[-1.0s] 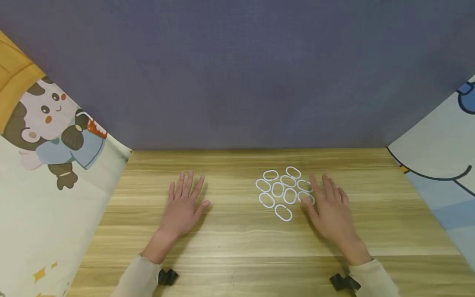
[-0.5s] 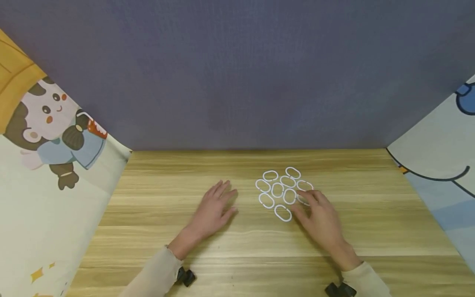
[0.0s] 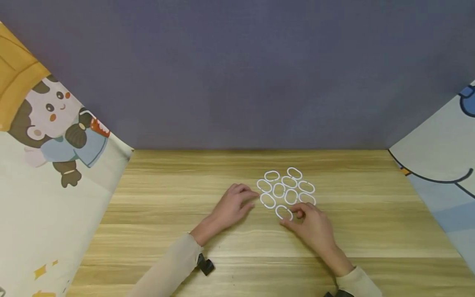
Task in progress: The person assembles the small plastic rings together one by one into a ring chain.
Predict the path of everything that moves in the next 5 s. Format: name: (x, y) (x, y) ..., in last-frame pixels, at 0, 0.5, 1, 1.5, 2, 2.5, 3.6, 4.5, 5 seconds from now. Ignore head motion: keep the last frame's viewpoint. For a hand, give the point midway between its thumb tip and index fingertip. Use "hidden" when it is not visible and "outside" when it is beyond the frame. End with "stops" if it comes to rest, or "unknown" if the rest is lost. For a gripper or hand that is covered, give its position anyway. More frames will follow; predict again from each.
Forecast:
white plastic ring: (284, 214) (284, 215) (284, 215) (286, 220) (286, 219) (283, 213) (281, 205) (279, 202) (276, 203)
white plastic ring: (268, 200) (266, 201) (257, 199) (258, 201) (260, 202) (264, 202) (270, 208) (270, 210) (271, 211)
left hand: (258, 201) (262, 203) (256, 199) (254, 200) (257, 198) (262, 200) (268, 208) (268, 213) (269, 203)
right hand: (288, 218) (289, 218) (293, 216) (294, 216) (294, 215) (290, 209) (290, 203) stops

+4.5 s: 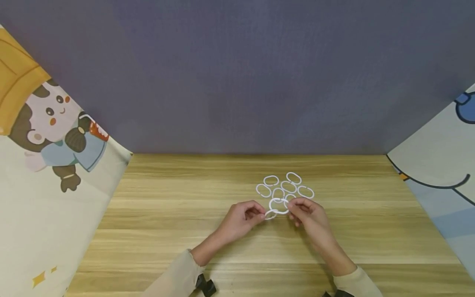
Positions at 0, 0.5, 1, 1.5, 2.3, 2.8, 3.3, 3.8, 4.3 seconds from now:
white plastic ring: (279, 206) (276, 208) (274, 207) (268, 205) stops
white plastic ring: (306, 203) (306, 203) (306, 203) (306, 203) (306, 204) (306, 206) (309, 201) (304, 195) (295, 197)
left hand: (268, 218) (269, 208) (268, 209) (262, 206) (260, 207) (259, 207) (259, 207) (260, 209) (263, 211)
right hand: (291, 207) (288, 210) (288, 210) (307, 204) (315, 202) (314, 205) (318, 201) (312, 195) (305, 199)

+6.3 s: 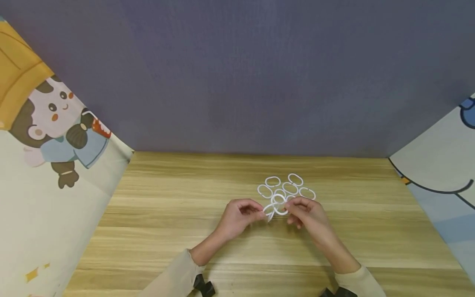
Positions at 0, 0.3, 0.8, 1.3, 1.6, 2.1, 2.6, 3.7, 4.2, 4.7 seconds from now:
white plastic ring: (271, 209) (270, 209) (263, 214) (273, 213) (272, 217) (271, 222) (265, 223) (258, 209) stops
white plastic ring: (271, 216) (273, 218) (265, 223) (266, 224) (267, 225) (267, 229) (259, 231) (255, 217) stops
white plastic ring: (280, 205) (282, 206) (282, 216) (280, 218) (279, 219) (278, 221) (270, 217) (262, 198) stops
left hand: (266, 215) (264, 213) (257, 216) (260, 219) (265, 222) (272, 222) (265, 218) (258, 205) stops
right hand: (288, 207) (290, 206) (290, 211) (289, 214) (289, 216) (287, 218) (293, 215) stops

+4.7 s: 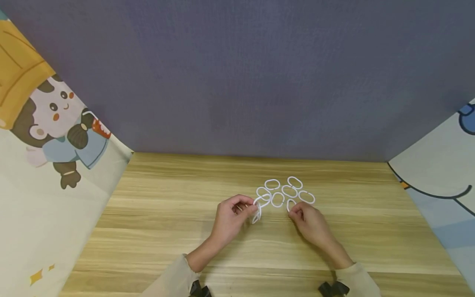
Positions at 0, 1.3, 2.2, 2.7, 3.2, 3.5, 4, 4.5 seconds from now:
white plastic ring: (258, 210) (264, 202) (268, 205) (270, 205) (266, 202) stops
white plastic ring: (256, 218) (262, 209) (265, 212) (266, 211) (262, 208) (264, 210) (259, 209) (264, 209)
white plastic ring: (262, 200) (267, 192) (271, 195) (273, 196) (269, 194) (269, 198) (267, 197) (268, 192)
white plastic ring: (292, 206) (293, 187) (281, 187) (277, 192) (282, 193) (283, 195) (283, 196) (280, 192)
left hand: (259, 208) (264, 200) (269, 203) (271, 204) (265, 201) (264, 200) (263, 202) (266, 197)
right hand: (293, 215) (304, 196) (292, 196) (289, 201) (294, 200) (295, 197) (297, 194) (294, 191)

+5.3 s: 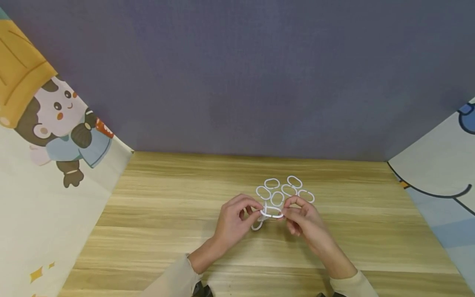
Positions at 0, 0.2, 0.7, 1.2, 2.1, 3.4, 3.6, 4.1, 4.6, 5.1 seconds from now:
white plastic ring: (263, 219) (264, 217) (257, 217) (256, 218) (256, 214) (253, 218) (254, 216) (254, 215) (253, 213) (253, 217)
white plastic ring: (265, 210) (265, 211) (257, 211) (256, 211) (255, 207) (252, 212) (253, 210) (252, 210) (253, 207) (254, 211)
white plastic ring: (272, 212) (270, 210) (263, 205) (261, 205) stops
white plastic ring: (263, 192) (263, 192) (263, 192) (263, 192) (263, 192) (263, 198) (266, 192) (272, 190) (281, 188) (274, 199)
left hand: (264, 213) (263, 211) (256, 208) (255, 207) (256, 205) (253, 210) (253, 208) (254, 208) (253, 205) (254, 209)
right hand: (286, 212) (286, 209) (288, 206) (283, 196) (274, 189) (273, 197) (276, 194) (282, 192) (290, 193) (285, 202)

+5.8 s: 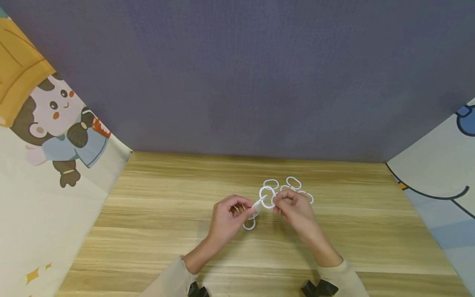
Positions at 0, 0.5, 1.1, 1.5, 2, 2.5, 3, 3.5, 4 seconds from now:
right hand: (277, 204) (274, 204) (281, 204) (281, 197) (280, 196) (280, 199) (278, 203) (282, 195) (279, 198)

